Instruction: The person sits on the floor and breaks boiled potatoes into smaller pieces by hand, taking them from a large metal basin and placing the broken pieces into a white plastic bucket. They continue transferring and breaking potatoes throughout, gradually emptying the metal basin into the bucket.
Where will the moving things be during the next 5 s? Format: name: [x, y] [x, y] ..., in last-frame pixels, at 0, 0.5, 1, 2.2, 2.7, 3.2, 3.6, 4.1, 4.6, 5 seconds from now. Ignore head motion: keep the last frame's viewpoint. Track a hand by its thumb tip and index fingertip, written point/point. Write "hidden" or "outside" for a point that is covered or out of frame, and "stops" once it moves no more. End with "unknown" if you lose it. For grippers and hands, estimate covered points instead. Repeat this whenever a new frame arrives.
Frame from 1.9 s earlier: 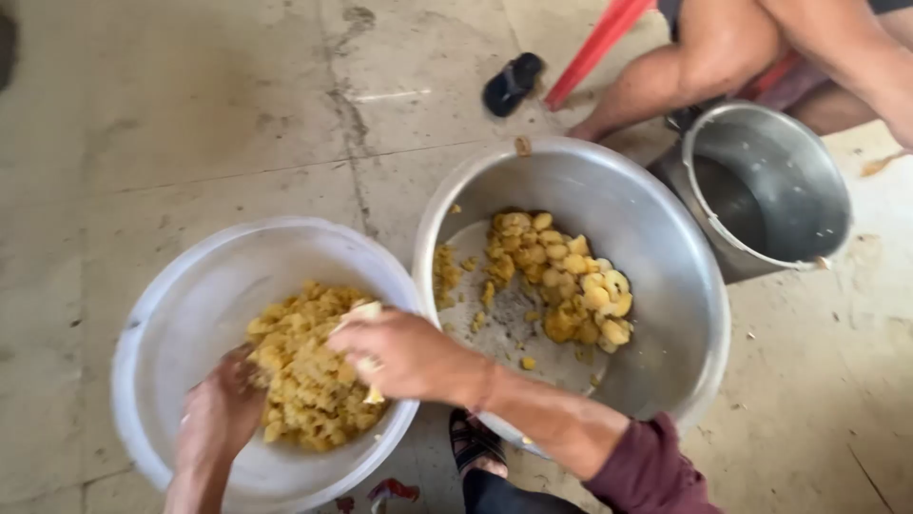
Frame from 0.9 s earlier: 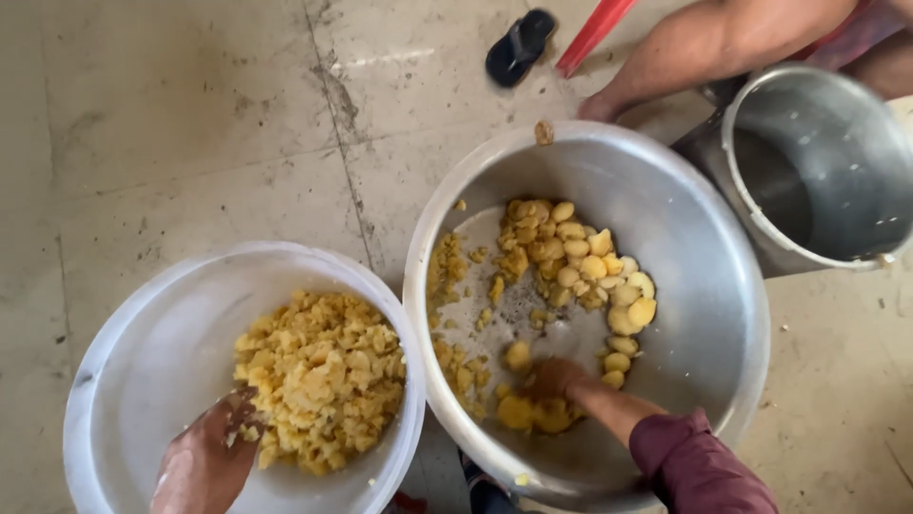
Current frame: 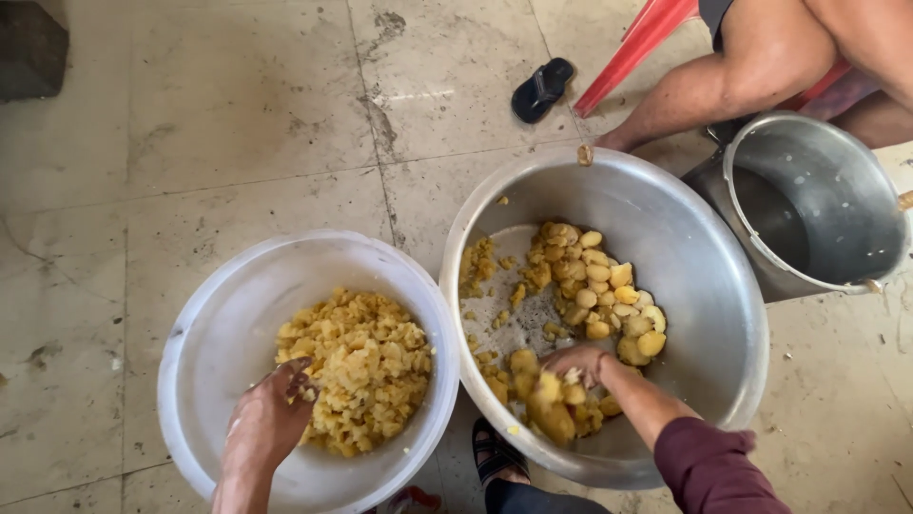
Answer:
handful of boiled potatoes: [549, 394] [499, 318] [299, 345] [316, 349] [275, 347] [300, 374] hidden hidden hidden hidden
handful of boiled potatoes: hidden hidden hidden hidden hidden hidden [525, 377] [511, 400] [523, 400] [523, 335]
left hand: [301, 401]/[298, 361] [344, 354]/[371, 326] [306, 325]/[320, 313] [353, 360]/[348, 336] [279, 349]/[290, 333] [289, 358]/[262, 323] [308, 380]/[292, 356] [323, 379]/[313, 356] [325, 376]/[314, 357] [332, 370]/[319, 349]
right hand: [542, 362]/[538, 354] [515, 275]/[482, 274] [326, 344]/[322, 313] [360, 313]/[342, 307] [344, 336]/[324, 320] [368, 359]/[360, 348] [515, 290]/[507, 286] [488, 384]/[489, 379] [489, 376]/[490, 373] [541, 299]/[511, 299]

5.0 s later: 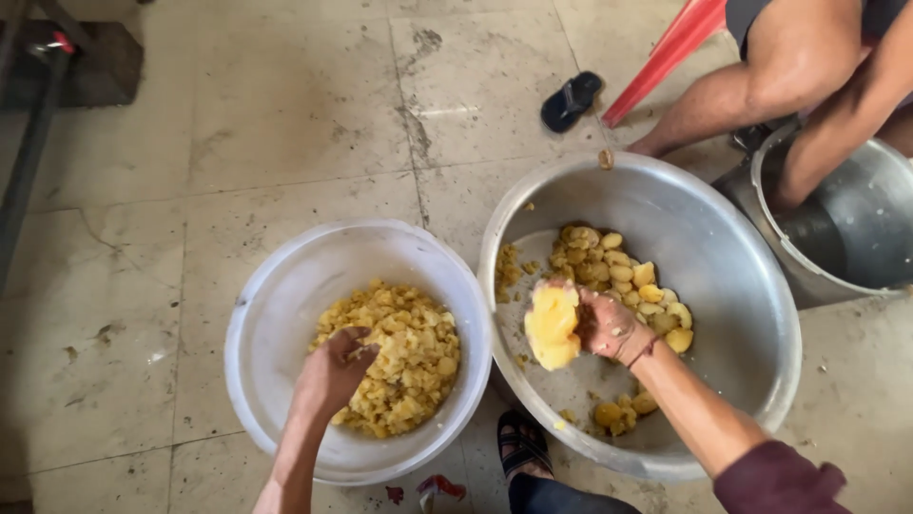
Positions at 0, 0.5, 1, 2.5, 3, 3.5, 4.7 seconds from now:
handful of boiled potatoes: [553, 323] [408, 329] [391, 316] hidden hidden hidden hidden
handful of boiled potatoes: hidden hidden hidden [632, 414] [605, 427] [591, 367] [359, 334]
left hand: [376, 349]/[363, 331] [399, 333]/[405, 318] [385, 335]/[375, 305] [344, 393]/[355, 354] [349, 391]/[353, 356] [359, 376]/[362, 342] [347, 320]/[362, 314]
right hand: [570, 293]/[541, 294] [416, 340]/[398, 319] [416, 304]/[404, 298] [611, 362]/[613, 337] [582, 404]/[583, 391] [584, 370]/[562, 365] [396, 337]/[378, 323]

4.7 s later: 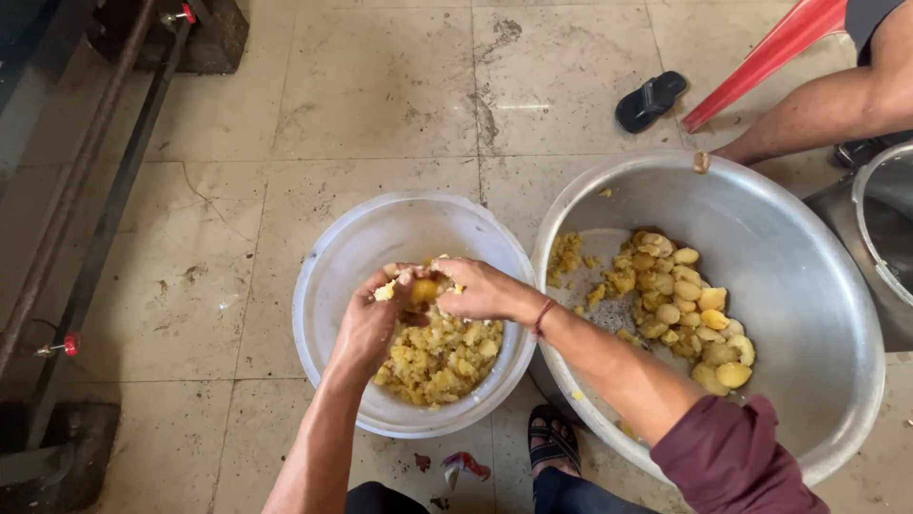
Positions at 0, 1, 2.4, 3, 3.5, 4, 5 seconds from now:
large metal basin: [708, 321] [708, 321] [668, 319] [701, 320] stops
handful of boiled potatoes: hidden hidden [612, 422] [456, 293] [433, 291] [438, 311] [419, 308]
left hand: [408, 276]/[421, 274] [377, 325]/[387, 297] [394, 346]/[403, 312] [457, 280]/[467, 288] [433, 301]/[430, 289] [426, 310]/[421, 281] [380, 298]/[393, 279]
right hand: [449, 301]/[433, 287] [539, 255]/[528, 247] [584, 412]/[578, 403] [465, 299]/[447, 281] [424, 293]/[425, 290] [442, 333]/[416, 298] [478, 349]/[471, 335]

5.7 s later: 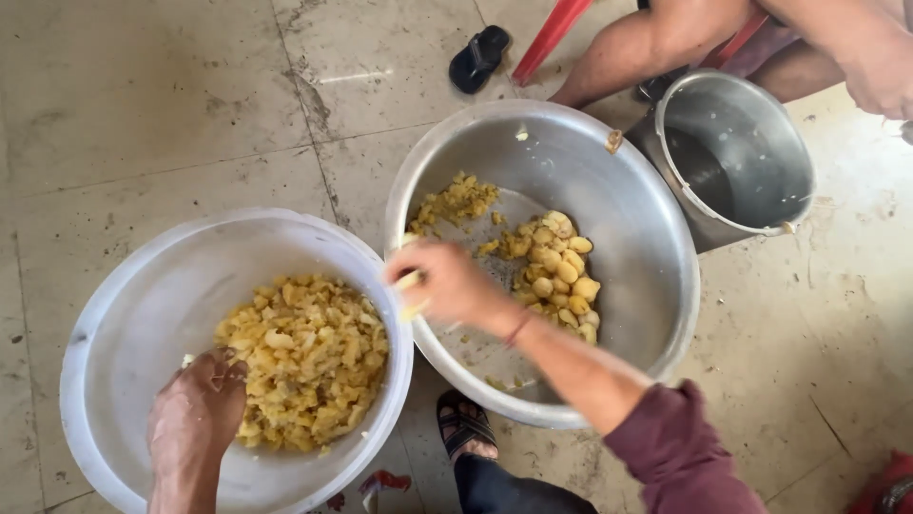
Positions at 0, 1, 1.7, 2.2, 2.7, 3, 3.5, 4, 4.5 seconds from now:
handful of boiled potatoes: hidden [537, 365] [471, 304] [277, 344] [284, 335] [287, 329] [266, 326] [267, 315] [231, 332]
left hand: [236, 368]/[221, 355] [255, 361]/[241, 351] [302, 335]/[282, 308] [296, 362]/[240, 313] [260, 364]/[244, 344] [268, 337]/[267, 320] [250, 334]/[269, 321] [246, 357]/[243, 311] [193, 345]/[178, 306]
right hand: [397, 286]/[386, 279] [516, 360]/[516, 354] [469, 298]/[430, 266] [301, 313]/[287, 293] [302, 332]/[281, 328] [297, 320]/[287, 325] [274, 373]/[238, 327] [295, 315]/[269, 302] [292, 331]/[261, 314]

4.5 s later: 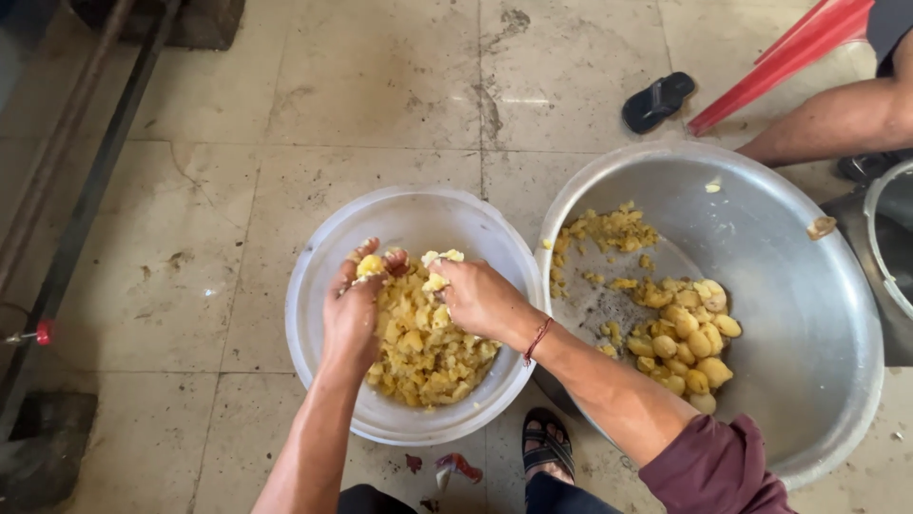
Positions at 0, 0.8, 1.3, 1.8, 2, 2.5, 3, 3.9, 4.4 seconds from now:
left hand: [382, 272]/[379, 241] [375, 309]/[378, 278] [382, 315]/[385, 287] [373, 319]/[383, 291] [373, 320]/[381, 291] [371, 320]/[380, 300] [382, 321]/[379, 305] [383, 320]/[391, 318] [385, 320]/[390, 318]
right hand: [450, 288]/[430, 267] [470, 306]/[452, 300] [483, 298]/[475, 299] [472, 310]/[480, 313] [476, 304]/[482, 315] [476, 300]/[475, 307] [427, 247]/[432, 256] [420, 258]/[429, 253] [445, 273]/[444, 270]

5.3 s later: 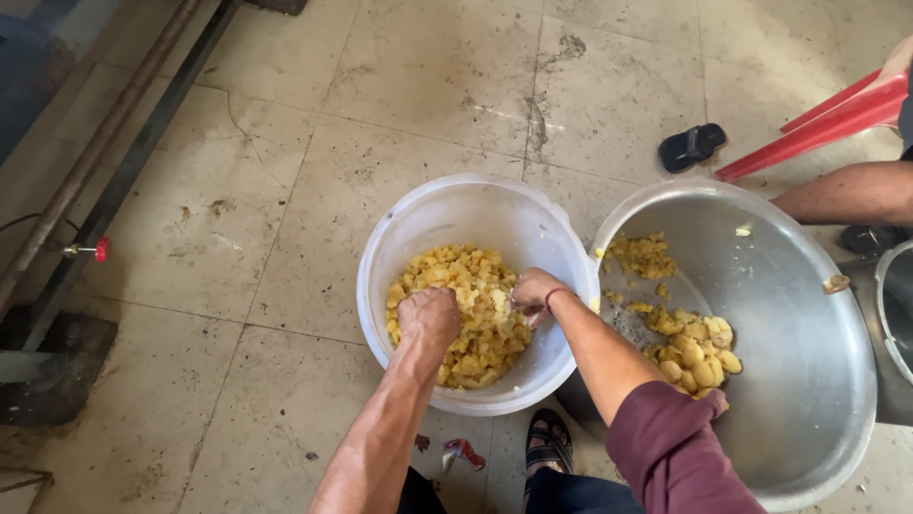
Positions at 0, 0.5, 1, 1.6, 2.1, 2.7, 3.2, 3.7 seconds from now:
small boiled potato piece: hidden hidden hidden hidden [509, 296] [610, 284] [787, 405] outside
right hand: [515, 306]/[521, 311] [497, 324]/[505, 324] [492, 334]/[503, 327] [499, 319]/[508, 320] [509, 297]/[515, 300] [629, 291]/[608, 274] [823, 400]/[806, 392] outside

